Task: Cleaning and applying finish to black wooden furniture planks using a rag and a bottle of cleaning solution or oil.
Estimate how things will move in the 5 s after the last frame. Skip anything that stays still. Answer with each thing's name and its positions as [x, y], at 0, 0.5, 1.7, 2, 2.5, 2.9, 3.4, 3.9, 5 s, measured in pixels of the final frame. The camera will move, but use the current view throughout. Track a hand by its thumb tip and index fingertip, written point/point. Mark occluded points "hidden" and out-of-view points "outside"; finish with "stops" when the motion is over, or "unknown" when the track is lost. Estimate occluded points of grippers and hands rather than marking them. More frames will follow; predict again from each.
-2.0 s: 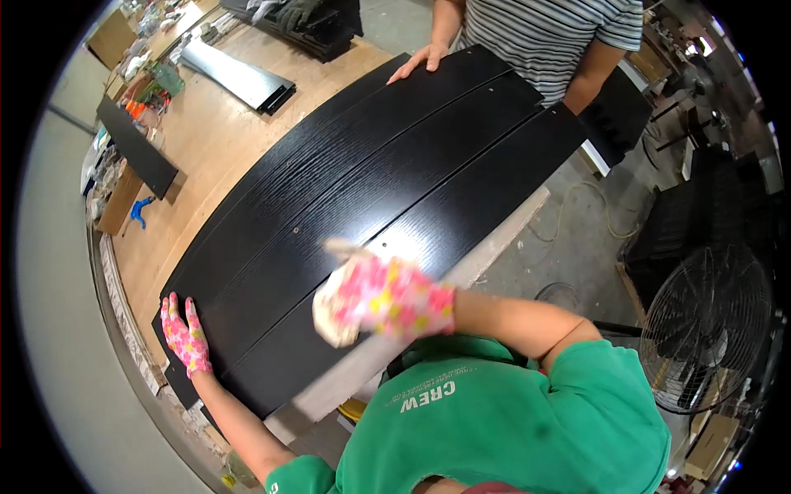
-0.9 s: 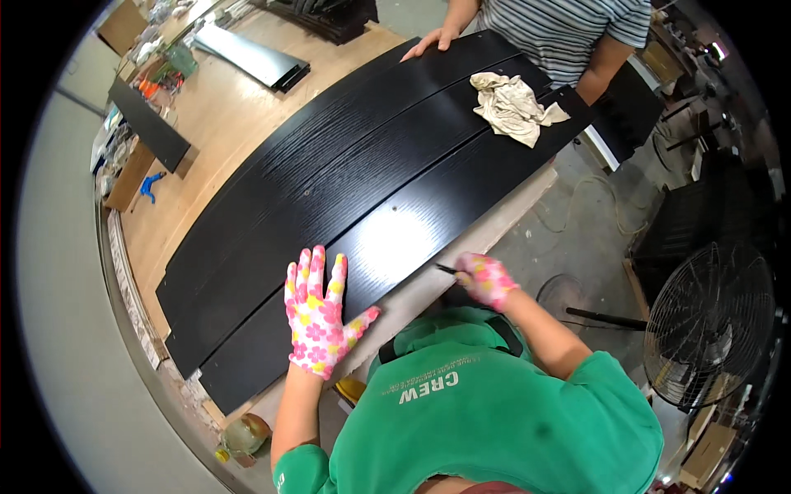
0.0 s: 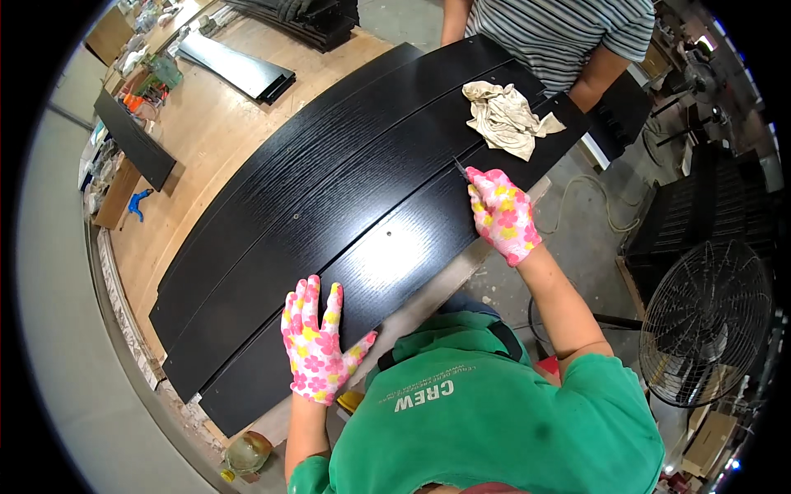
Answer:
small black scraper blade: [463, 170] [471, 173] [473, 168] [479, 157] [390, 232] [391, 231] [477, 167] [450, 178] [464, 158]
right hand: [474, 195]/[468, 173] [478, 191]/[474, 171] [478, 186]/[474, 168] [487, 176]/[484, 161] [419, 247]/[402, 228] [418, 242]/[406, 223] [481, 178]/[474, 168] [461, 189]/[455, 186] [476, 177]/[470, 173]

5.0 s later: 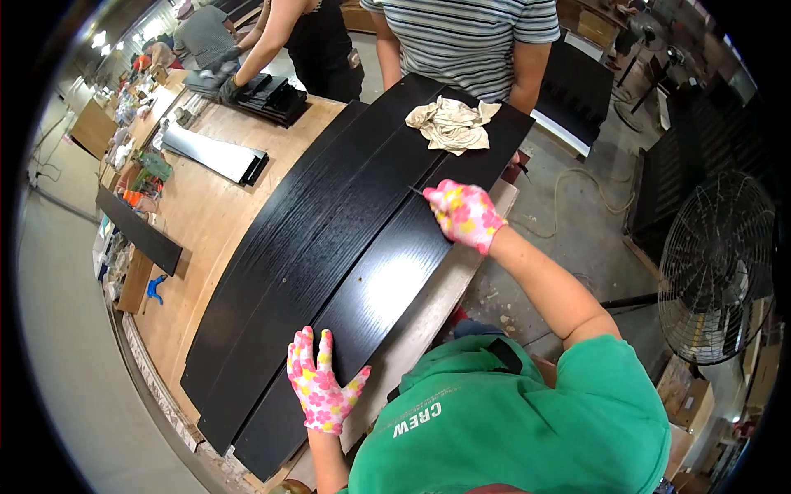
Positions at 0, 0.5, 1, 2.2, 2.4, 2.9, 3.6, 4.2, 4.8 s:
beige cloth rag: [451, 125] [451, 125] [451, 125] [511, 142] [519, 145] [408, 189] [438, 265] [493, 122] [487, 116]
small black scraper blade: [419, 193] [419, 339] [425, 306] stops
left hand: [361, 372]/[327, 333] [363, 374]/[326, 337] [363, 375]/[327, 336] [367, 373]/[324, 342] [366, 375]/[324, 344] [376, 370]/[316, 335] [372, 374]/[316, 339] [380, 288]/[341, 254] unknown
right hand: [437, 207]/[432, 203] [440, 337]/[424, 331] [486, 198]/[479, 179] [497, 112]/[494, 106] [475, 144]/[476, 134] [426, 186]/[412, 172] [445, 263]/[430, 255] [487, 136]/[485, 126] [497, 115]/[495, 110]

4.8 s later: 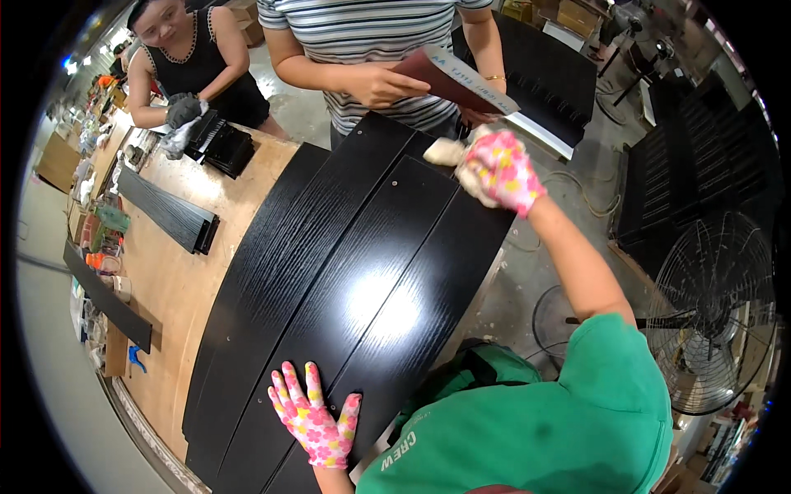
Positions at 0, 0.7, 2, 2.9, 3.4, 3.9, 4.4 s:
beige cloth rag: [467, 167] hidden [486, 291] stops
small black scraper blade: [401, 390] [401, 390] [544, 259] [478, 158] [488, 153] [471, 173] [486, 159]
right hand: [479, 165]/[477, 158] [468, 296]/[475, 263] [540, 255]/[532, 241] [493, 176]/[487, 168] [500, 172]/[494, 161] [492, 184]/[485, 174] [498, 182]/[492, 174]

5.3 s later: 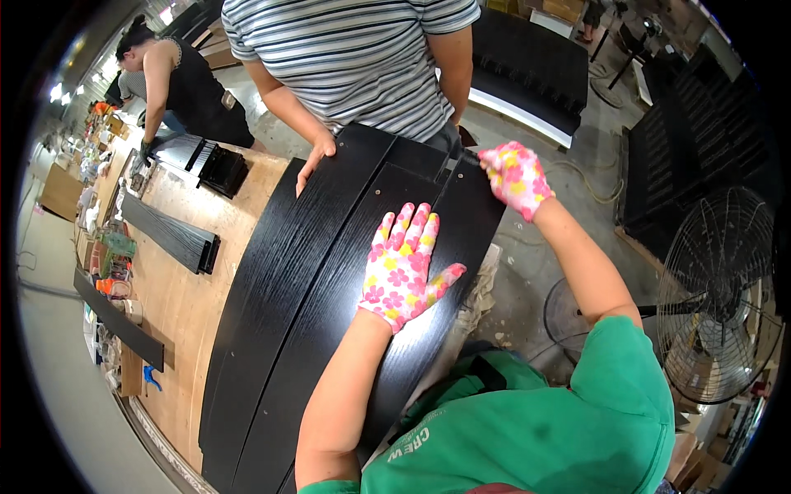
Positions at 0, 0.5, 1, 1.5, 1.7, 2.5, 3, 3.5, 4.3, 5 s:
beige cloth rag: [481, 291] [481, 291] [481, 291] [481, 291] [481, 291] [496, 289] [513, 179] [398, 287] [344, 197] [422, 130]
small black scraper blade: [472, 154] [468, 162] [455, 183] [401, 324] [436, 387] hidden hidden hidden hidden hidden
right hand: [489, 171]/[484, 170] [482, 182]/[479, 179] [471, 206]/[465, 199] [434, 317]/[422, 308] [451, 386]/[441, 374] [496, 271]/[502, 253] [427, 163]/[424, 163] [374, 317]/[372, 328] [362, 219]/[353, 206] [373, 120]/[374, 114]

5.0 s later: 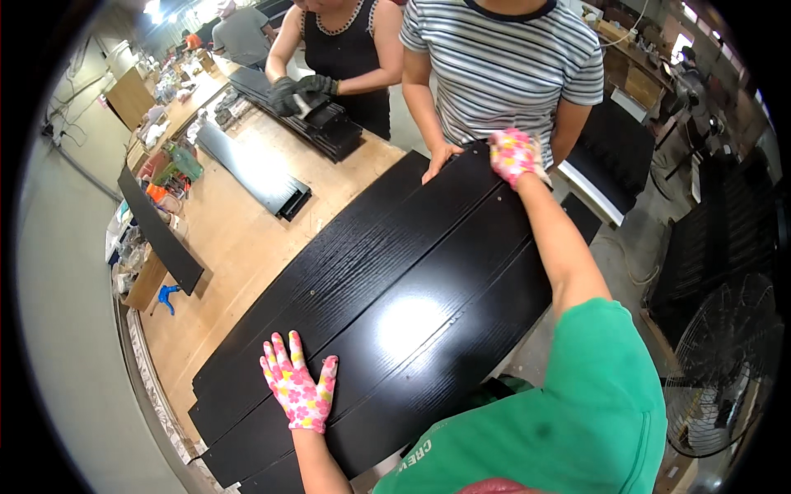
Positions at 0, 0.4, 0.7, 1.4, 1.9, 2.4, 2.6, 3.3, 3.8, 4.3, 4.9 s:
beige cloth rag: [534, 167] [496, 152] [510, 159] [516, 161] [514, 163] [507, 164] [514, 165] [524, 165] [523, 165] [523, 164] [538, 188]
right hand: [494, 145]/[494, 141] [484, 158]/[489, 142] [486, 161]/[489, 148] [488, 158]/[489, 148] [487, 162]/[489, 150] [485, 163]/[491, 149] [488, 161]/[493, 151] [506, 155]/[501, 143] [496, 150]/[498, 146] [499, 153]/[495, 147] [514, 188]/[512, 169]

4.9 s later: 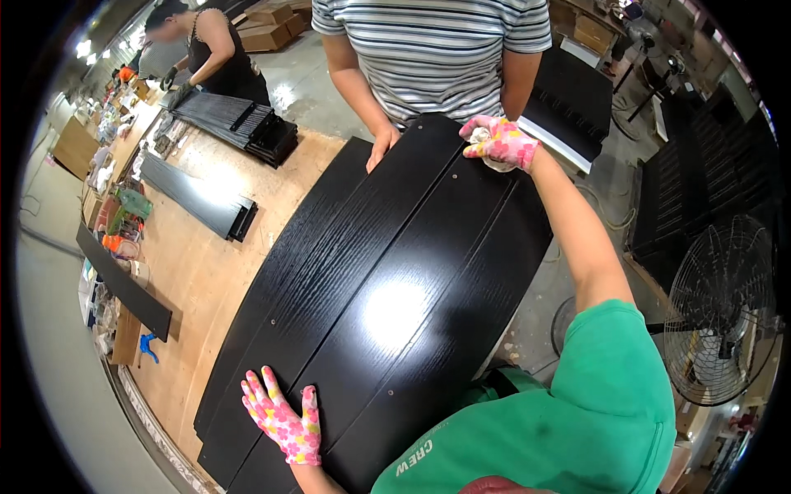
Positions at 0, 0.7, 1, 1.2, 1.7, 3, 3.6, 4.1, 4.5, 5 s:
beige cloth rag: [494, 156] [492, 157] [493, 156] [494, 157] [495, 154] [506, 112] [489, 154] [488, 153] [488, 148] [361, 168]
right hand: [469, 158]/[464, 138] [467, 160]/[461, 142] [465, 158]/[461, 142] [465, 158]/[461, 141] [470, 161]/[462, 142] [483, 126]/[482, 126] [479, 175]/[477, 165] [480, 178]/[477, 166] [485, 171]/[479, 161] [387, 198]/[389, 197]

